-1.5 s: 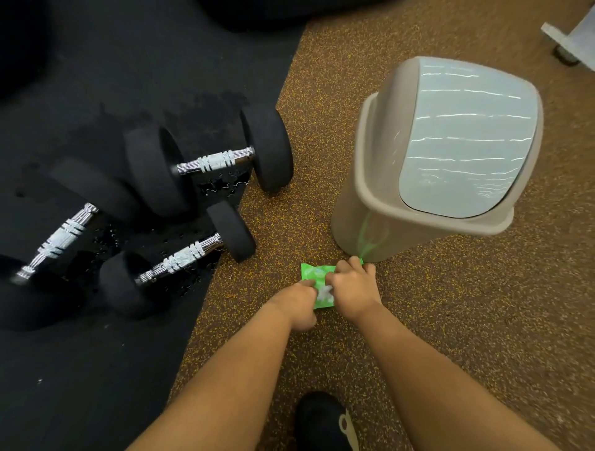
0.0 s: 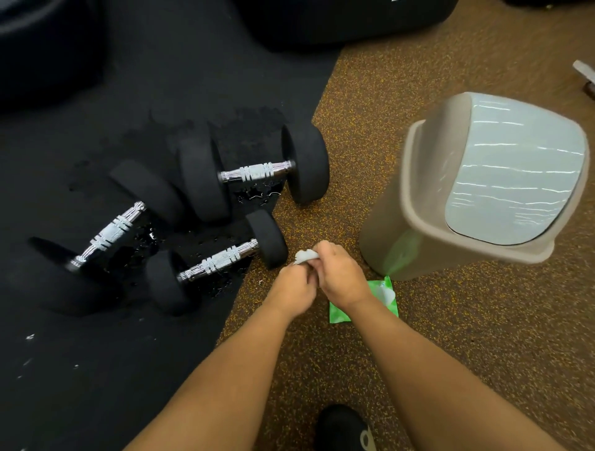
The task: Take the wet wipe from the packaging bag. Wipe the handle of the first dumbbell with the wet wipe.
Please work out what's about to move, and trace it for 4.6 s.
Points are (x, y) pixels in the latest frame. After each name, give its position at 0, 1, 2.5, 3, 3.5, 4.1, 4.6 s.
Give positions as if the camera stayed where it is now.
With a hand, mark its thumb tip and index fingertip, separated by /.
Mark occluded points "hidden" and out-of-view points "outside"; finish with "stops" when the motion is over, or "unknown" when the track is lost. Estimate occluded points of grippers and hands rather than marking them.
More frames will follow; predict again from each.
white wet wipe: (306, 257) (222, 239) (211, 249) (214, 244) (221, 242) (234, 253) (243, 249)
left hand: (314, 271)/(315, 277) (217, 240)/(211, 240) (209, 249)/(208, 236) (202, 251)/(200, 237) (217, 258)/(219, 244) (225, 258)/(229, 241) (237, 249)/(241, 243)
right hand: (311, 257)/(316, 256) (215, 232)/(216, 207) (216, 246)/(213, 231) (225, 251)/(228, 247) (229, 250)/(231, 240) (258, 244)/(249, 225) (255, 234)/(254, 216)

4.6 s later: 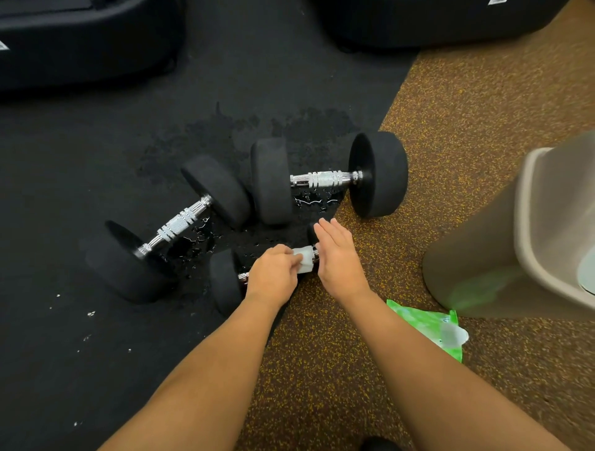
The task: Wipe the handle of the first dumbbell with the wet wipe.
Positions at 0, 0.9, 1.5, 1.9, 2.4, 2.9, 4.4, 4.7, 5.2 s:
left hand: (298, 259)/(301, 252) (303, 267)/(305, 260) (299, 248)/(304, 244) (303, 245)/(306, 252) (309, 263)/(317, 255) (304, 270)/(306, 265) (274, 267)/(271, 255) (266, 266)/(265, 256) (268, 267)/(267, 257)

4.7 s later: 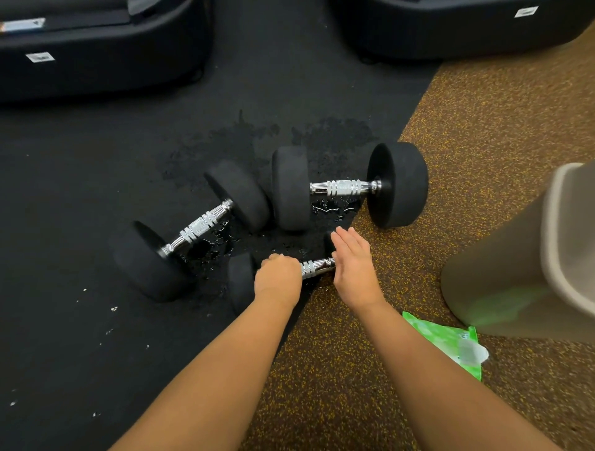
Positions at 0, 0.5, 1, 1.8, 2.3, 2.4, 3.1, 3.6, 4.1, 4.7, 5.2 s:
white wet wipe: hidden hidden (260, 275) hidden hidden hidden (309, 274) (313, 273) (323, 270) (326, 262) (323, 258)
left hand: (283, 271)/(282, 261) (285, 272)/(284, 262) (296, 273)/(289, 263) (283, 277)/(284, 265) (289, 278)/(290, 260) (289, 278)/(293, 260) (293, 275)/(300, 261) (300, 290)/(306, 281) (314, 276)/(318, 269) (323, 266)/(327, 260) (313, 250)/(319, 253)

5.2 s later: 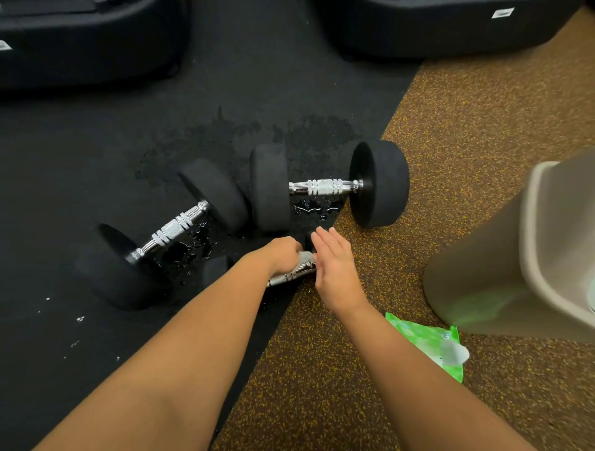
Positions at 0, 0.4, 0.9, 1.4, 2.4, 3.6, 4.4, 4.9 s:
white wet wipe: (304, 259) (307, 259) (301, 260) (303, 262) (307, 266) (270, 275) (242, 282) (240, 278)
left hand: (293, 252)/(300, 254) (300, 255)/(302, 259) (278, 259)/(289, 258) (303, 264)/(301, 254) (303, 273)/(308, 257) (245, 281)/(233, 260) (228, 278)/(229, 259) (229, 273)/(228, 258)
right hand: (317, 255)/(315, 236) (316, 257)/(315, 235) (317, 256)/(316, 237) (318, 257)/(316, 237) (316, 258)/(316, 235) (289, 302)/(282, 280) (250, 293)/(245, 286) (251, 319)/(245, 307)

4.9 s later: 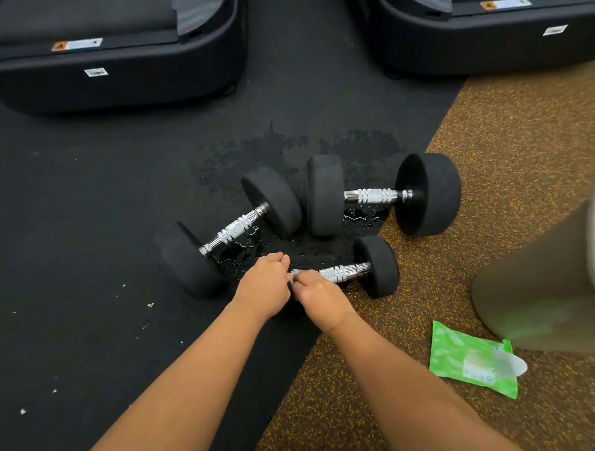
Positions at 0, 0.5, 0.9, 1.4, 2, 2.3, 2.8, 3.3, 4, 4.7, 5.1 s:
white wet wipe: (296, 276) (300, 278) (300, 281) (297, 280) (300, 281) (296, 280) (326, 267) (337, 266) (329, 271) (302, 282) (324, 278)
right hand: (304, 315)/(300, 303) (310, 300)/(305, 291) (314, 296)/(308, 290) (314, 300)/(304, 286) (310, 281)/(306, 267) (303, 275)/(300, 264) (339, 269)/(337, 260) (349, 295)/(345, 273) (339, 297)/(332, 281) (310, 306)/(305, 295) (337, 299)/(333, 282)

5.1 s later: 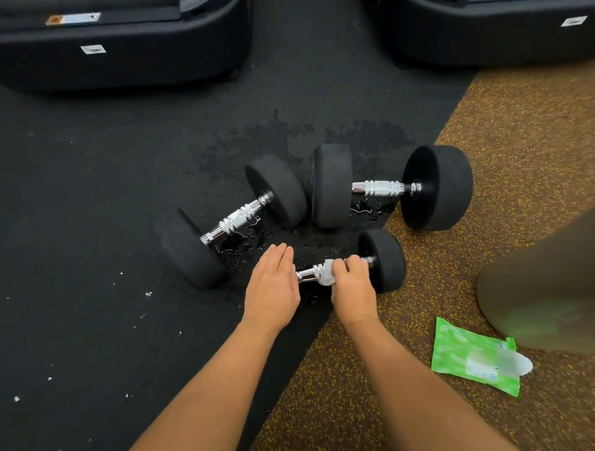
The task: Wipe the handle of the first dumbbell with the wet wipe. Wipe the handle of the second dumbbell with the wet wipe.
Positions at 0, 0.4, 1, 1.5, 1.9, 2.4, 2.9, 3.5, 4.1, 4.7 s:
white wet wipe: (327, 272) (340, 266) (339, 262) (326, 266) (315, 270) (300, 276) (327, 270) (305, 240) (241, 212) (210, 200)
left hand: (289, 271)/(285, 251) (290, 270)/(285, 252) (289, 270)/(285, 252) (290, 269)/(286, 250) (290, 269)/(286, 251) (291, 269)/(286, 248) (290, 267)/(288, 247) (289, 254)/(289, 249) (249, 225)/(248, 216) (201, 209)/(208, 197)
right hand: (340, 293)/(337, 276) (355, 288)/(350, 272) (351, 281)/(350, 265) (320, 272)/(317, 257) (306, 268)/(302, 255) (300, 273)/(300, 271) (339, 273)/(332, 267) (316, 238)/(312, 230) (242, 210)/(253, 210) (209, 212)/(213, 190)

